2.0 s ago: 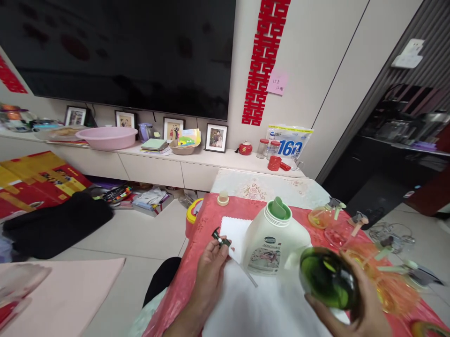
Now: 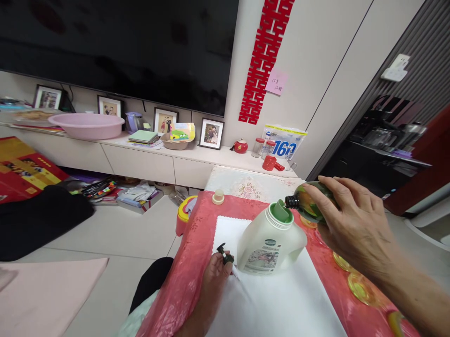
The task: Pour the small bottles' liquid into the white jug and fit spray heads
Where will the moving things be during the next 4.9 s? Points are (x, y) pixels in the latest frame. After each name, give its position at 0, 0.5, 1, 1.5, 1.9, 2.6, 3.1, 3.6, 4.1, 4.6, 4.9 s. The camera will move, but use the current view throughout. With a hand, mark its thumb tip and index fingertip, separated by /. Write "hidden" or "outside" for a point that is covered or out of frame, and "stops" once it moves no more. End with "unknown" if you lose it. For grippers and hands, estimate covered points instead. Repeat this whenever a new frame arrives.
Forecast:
dark green bottle: (314, 201) (314, 202) (314, 199) (312, 199) (312, 197) (314, 191) (313, 189) (315, 187) (315, 186) (316, 185) (323, 194)
right hand: (325, 210)/(307, 189) (329, 208)/(306, 190) (330, 206)/(306, 190) (328, 205)/(303, 190) (327, 203)/(301, 191) (326, 194)/(302, 187) (322, 189)/(301, 184) (321, 191)/(294, 186) (320, 191)/(293, 186) (316, 193)/(291, 188) (327, 201)/(317, 184)

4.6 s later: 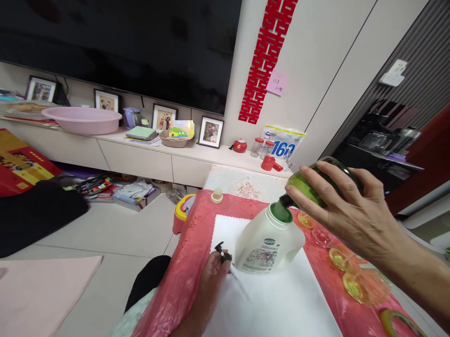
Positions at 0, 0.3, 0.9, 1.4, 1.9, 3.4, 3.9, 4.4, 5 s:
dark green bottle: (316, 186) (323, 195) (286, 312) (273, 309) (264, 314) (264, 321) (255, 310) (253, 306) (249, 306)
black pump head with tube: (224, 254) (224, 254) (211, 246) (221, 255) (232, 268) (236, 271) (229, 263) stops
left hand: (229, 259)/(225, 254) (230, 259)/(226, 255) (218, 250)/(213, 251) (231, 266)/(220, 251) (241, 280)/(234, 260) (244, 285)/(240, 267) (233, 268)/(232, 260) (232, 271)/(230, 258) (230, 271)/(228, 259)
right hand: (316, 194)/(292, 189) (327, 201)/(317, 185) (286, 326)/(286, 282) (272, 325)/(274, 279) (256, 331)/(268, 280) (296, 308)/(275, 283) (276, 330)/(278, 284) (264, 336)/(267, 288) (256, 336)/(266, 287)

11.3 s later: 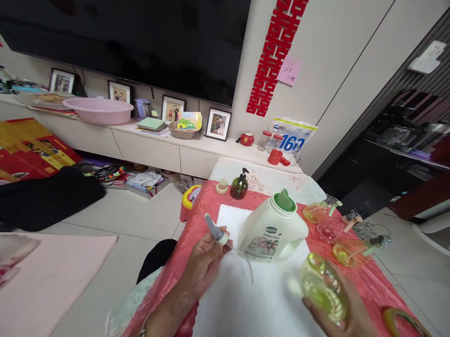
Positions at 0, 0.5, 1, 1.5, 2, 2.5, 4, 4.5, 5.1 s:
ribbed clear yellow bottle: (324, 288) (326, 211) (316, 201) (313, 197) (310, 194) (310, 190) (285, 303) (268, 304) (259, 299)
grey spray head with tube: (217, 231) (225, 247) (225, 247) (224, 246) (225, 246) (225, 246) (203, 232) (213, 236) (232, 250)
left hand: (221, 245)/(222, 231) (230, 260)/(233, 248) (231, 259)/(232, 248) (230, 259)/(232, 247) (230, 259)/(232, 248) (231, 259)/(233, 248) (210, 239)/(209, 231) (221, 248)/(221, 235) (241, 270)/(240, 254)
right hand: (317, 286)/(332, 257) (325, 220)/(333, 191) (330, 207)/(321, 185) (334, 202)/(317, 182) (327, 195)/(314, 180) (333, 189)/(312, 179) (282, 319)/(287, 276) (266, 316)/(270, 276) (254, 316)/(263, 275)

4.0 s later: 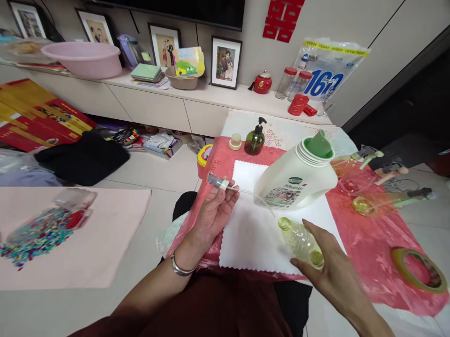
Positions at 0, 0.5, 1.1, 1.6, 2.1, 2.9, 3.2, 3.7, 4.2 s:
ribbed clear yellow bottle: (301, 242) (283, 240) (276, 237) (279, 240) (278, 240) (275, 248) (275, 252) (270, 250) (265, 242)
grey spray head with tube: (219, 183) (230, 186) (250, 199) (250, 201) (250, 200) (252, 202) (252, 202) (254, 200) (243, 194)
left hand: (227, 189)/(225, 182) (239, 197)/(238, 186) (260, 215)/(258, 202) (261, 217)/(259, 204) (260, 217)/(260, 204) (258, 223)/(263, 208) (259, 222)/(264, 208) (258, 219)/(265, 208) (248, 209)/(252, 198)
right hand: (297, 252)/(305, 221) (281, 249)/(287, 220) (271, 248)/(281, 220) (273, 248)/(285, 221) (272, 248)/(284, 221) (276, 253)/(278, 225) (287, 248)/(270, 231) (282, 248)/(266, 230) (286, 226)/(261, 222)

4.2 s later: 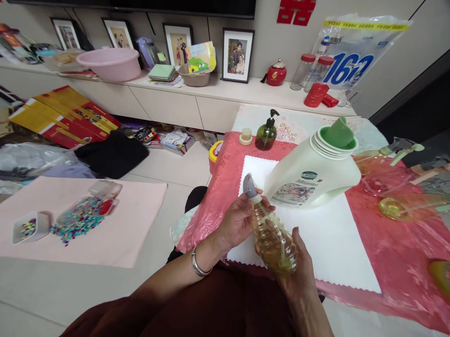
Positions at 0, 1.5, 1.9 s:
ribbed clear yellow bottle: (274, 239) (267, 226) (267, 228)
grey spray head with tube: (251, 188) (240, 182) (244, 181)
left hand: (256, 204)/(260, 193) (246, 194)/(249, 187) (250, 196)/(254, 187)
right hand: (297, 225)/(271, 219) (286, 238)/(273, 221) (291, 231)/(260, 228)

